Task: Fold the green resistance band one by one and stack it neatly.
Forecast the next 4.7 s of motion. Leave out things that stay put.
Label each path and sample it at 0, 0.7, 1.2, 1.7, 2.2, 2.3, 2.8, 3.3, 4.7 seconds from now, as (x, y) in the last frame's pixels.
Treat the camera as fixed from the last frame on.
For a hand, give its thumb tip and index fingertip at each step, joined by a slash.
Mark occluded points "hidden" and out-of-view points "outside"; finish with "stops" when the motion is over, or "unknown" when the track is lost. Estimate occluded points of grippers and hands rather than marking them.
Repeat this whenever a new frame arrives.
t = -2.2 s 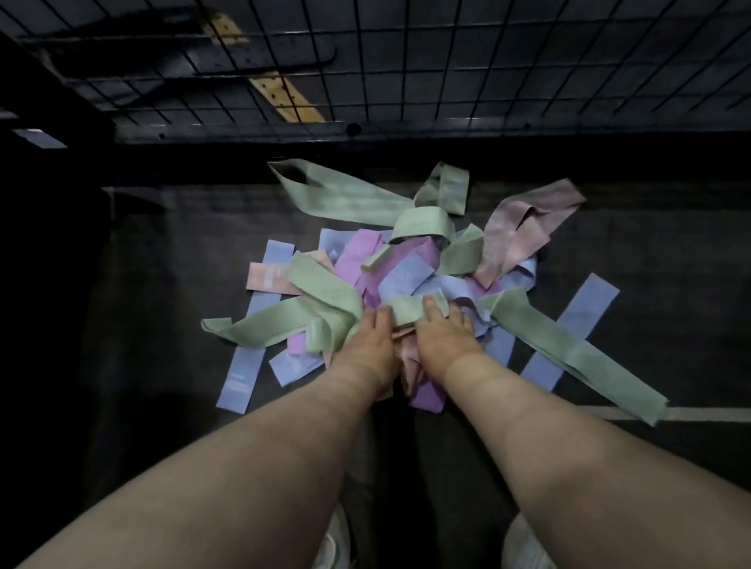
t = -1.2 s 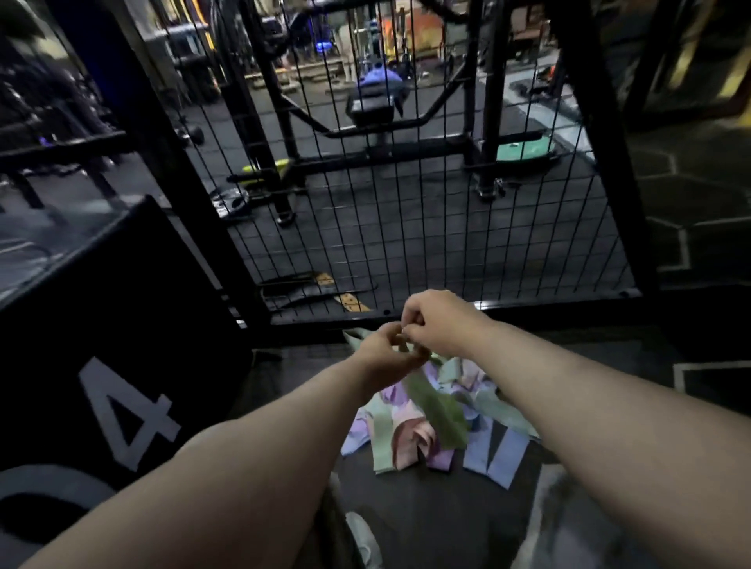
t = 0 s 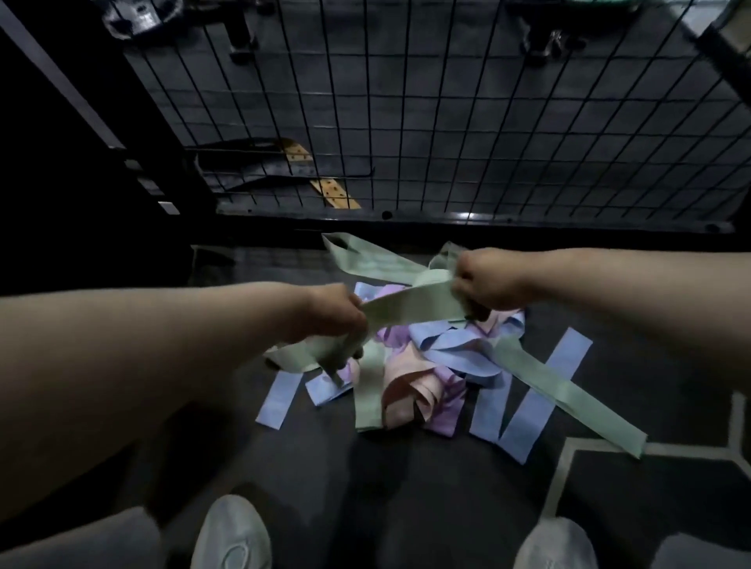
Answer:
green resistance band: (397, 309) (341, 361) (372, 368) (399, 440) (400, 480) (399, 479) (399, 481) (378, 481) (397, 483)
left hand: (363, 332)/(366, 331) (360, 338)/(372, 336) (398, 364)/(415, 360) (351, 437)/(340, 429) (327, 459)/(326, 460) (331, 457)/(326, 461) (328, 471)/(329, 471) (301, 470)/(302, 456) (399, 358)/(408, 372)
right hand: (457, 285)/(469, 306) (433, 365)/(415, 346) (418, 385)/(395, 347) (456, 462)/(459, 451) (472, 475)/(480, 471) (469, 476)/(472, 474) (483, 508)/(469, 492) (459, 480)/(466, 484) (430, 392)/(409, 374)

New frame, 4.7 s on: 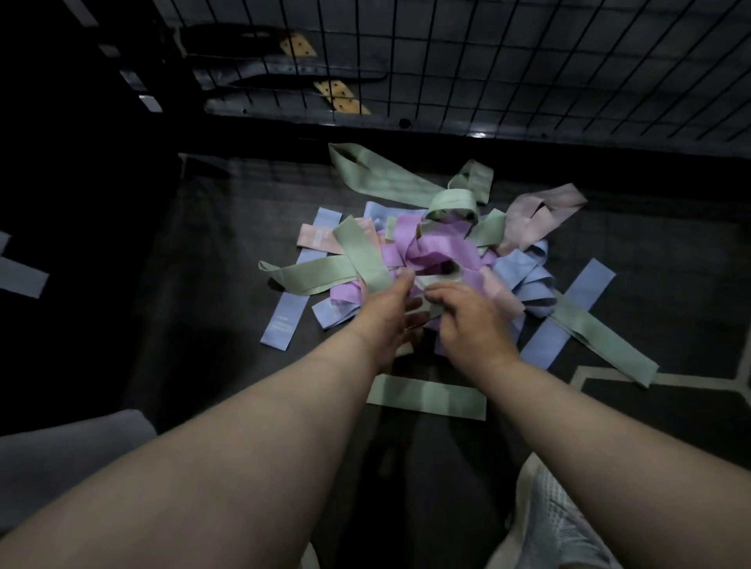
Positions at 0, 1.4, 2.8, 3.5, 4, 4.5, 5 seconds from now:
green resistance band: (429, 293) (423, 389) (401, 394) stops
green resistance band: (367, 258) (367, 258) (367, 258) (374, 283) (418, 279) (478, 284) (500, 391)
left hand: (418, 277)/(426, 293) (311, 353)/(312, 336) (328, 365)/(322, 357) (375, 349)/(383, 335) (423, 302)/(426, 288) (443, 317)/(442, 319) (391, 406)/(365, 390)
right hand: (451, 312)/(428, 293) (509, 409)/(523, 391) (467, 390)/(468, 366) (408, 373)/(394, 354) (435, 278)/(438, 267) (583, 224)/(567, 217) (649, 360)/(639, 347)

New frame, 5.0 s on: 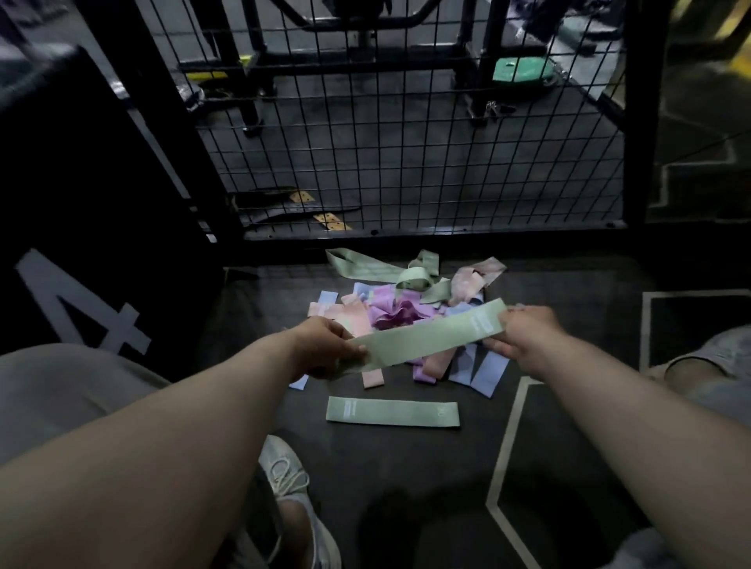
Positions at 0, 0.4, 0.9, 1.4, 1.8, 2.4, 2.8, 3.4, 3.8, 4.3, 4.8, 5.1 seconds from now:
green resistance band: (422, 338) (419, 378) (414, 380) (393, 382) (398, 398) (401, 454) (380, 436) (395, 422) (393, 406) stops
left hand: (369, 354)/(356, 354) (349, 368)/(333, 373) (313, 376)/(316, 368) (308, 370)/(306, 364) (330, 387)/(330, 380) (411, 448)/(407, 436) (363, 399)/(362, 394) (329, 411)/(328, 406) (336, 407)/(333, 400) (346, 415)/(345, 388) (342, 414)/(346, 397) (347, 420)/(343, 396)
right hand: (500, 320)/(492, 313) (518, 362)/(505, 356) (530, 378)/(519, 366) (490, 382)/(478, 371) (471, 403)/(469, 394) (403, 446)/(405, 438) (391, 465)/(393, 456) (443, 423)/(441, 414) (442, 407)/(445, 396) (444, 429)/(442, 393) (453, 422)/(442, 401) (441, 428)/(445, 395)

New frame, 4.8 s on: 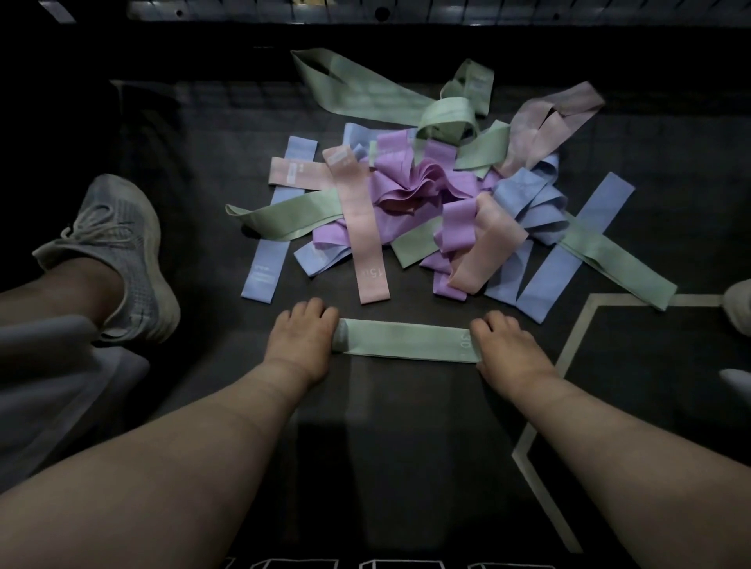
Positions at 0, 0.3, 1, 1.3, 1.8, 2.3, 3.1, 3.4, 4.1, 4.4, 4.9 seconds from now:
green resistance band: (417, 242) (417, 242) (417, 242) (422, 235) (481, 198) (558, 125) (440, 295) (431, 366) (494, 527) (499, 522) (481, 372)
left hand: (327, 341)/(333, 315) (336, 349)/(329, 314) (379, 276)/(370, 271) (414, 238)/(392, 247) (458, 200)/(453, 196) outside (211, 222)/(224, 216) (235, 288)/(250, 266) (436, 358)/(454, 361) (578, 342)/(482, 293) (380, 426)/(366, 400)
right hand: (484, 358)/(472, 326) (467, 366)/(476, 318) (433, 292)/(436, 284) (429, 259)/(430, 246) (461, 232)/(475, 207) (539, 164)/(541, 193) (625, 309)/(625, 282) (586, 359)/(577, 339) (547, 420)/(543, 340) (507, 390)/(540, 386) (583, 264)/(574, 249)

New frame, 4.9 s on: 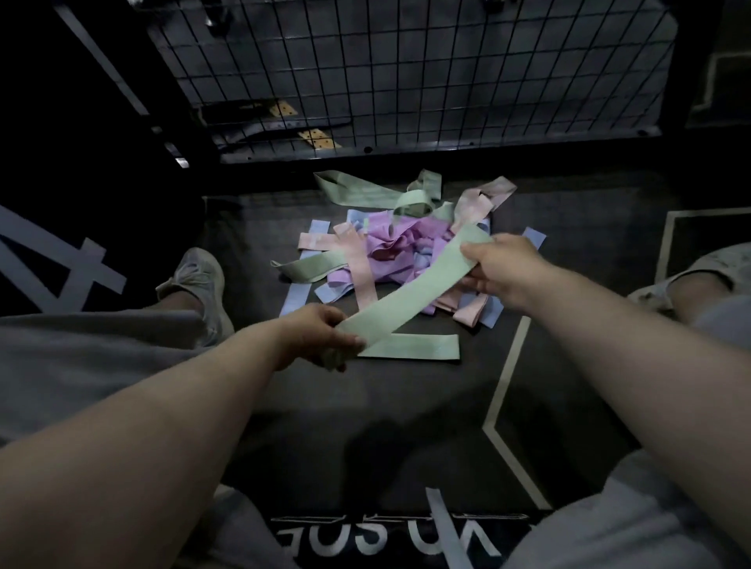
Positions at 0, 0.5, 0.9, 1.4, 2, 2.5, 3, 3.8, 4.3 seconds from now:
green resistance band: (411, 298) (393, 333) (394, 347) stops
green resistance band: (311, 267) (311, 267) (311, 267) (311, 267) (311, 267) (311, 267) (311, 267) (334, 228) (363, 185)
left hand: (366, 344)/(359, 339) (332, 329)/(330, 328) (336, 346)/(328, 345) (331, 338)/(324, 336) (345, 343)/(349, 329) (329, 339)/(323, 336) (325, 321)/(316, 319) (330, 227)/(325, 234) (380, 152)/(360, 180)
right hand: (461, 249)/(461, 246) (454, 328)/(453, 324) (455, 349)/(459, 347) (448, 343)/(456, 341) (437, 354)/(432, 332) (451, 343)/(467, 345) (454, 340)/(469, 338) (432, 304)/(435, 290) (393, 223)/(398, 207)

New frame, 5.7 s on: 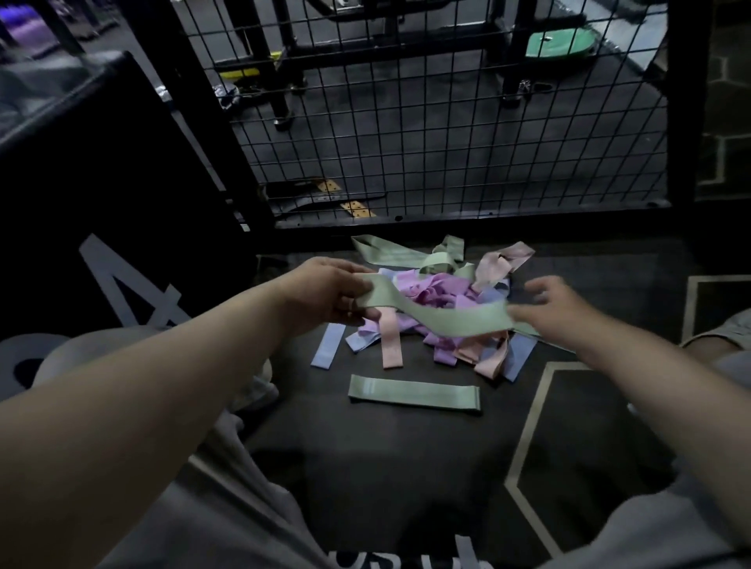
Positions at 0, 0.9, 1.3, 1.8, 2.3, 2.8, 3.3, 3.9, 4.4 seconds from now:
green resistance band: (437, 317) (435, 335) (433, 336) (449, 332) (409, 316) (416, 345) (414, 340) (395, 346) (411, 384)
left hand: (369, 290)/(380, 280) (423, 343)/(428, 346) (396, 390)/(409, 379) (361, 393)/(380, 379) (321, 341)/(326, 326) (346, 366)/(347, 357) (425, 303)/(423, 299) (330, 288)/(333, 289) (351, 367)/(347, 368)
right hand: (507, 310)/(522, 290) (473, 287)/(446, 289) (485, 274)/(467, 276) (515, 289)/(498, 288) (485, 307)/(480, 301) (465, 314)/(456, 309) (418, 328)/(428, 301) (446, 392)/(450, 391) (473, 384)/(472, 381)

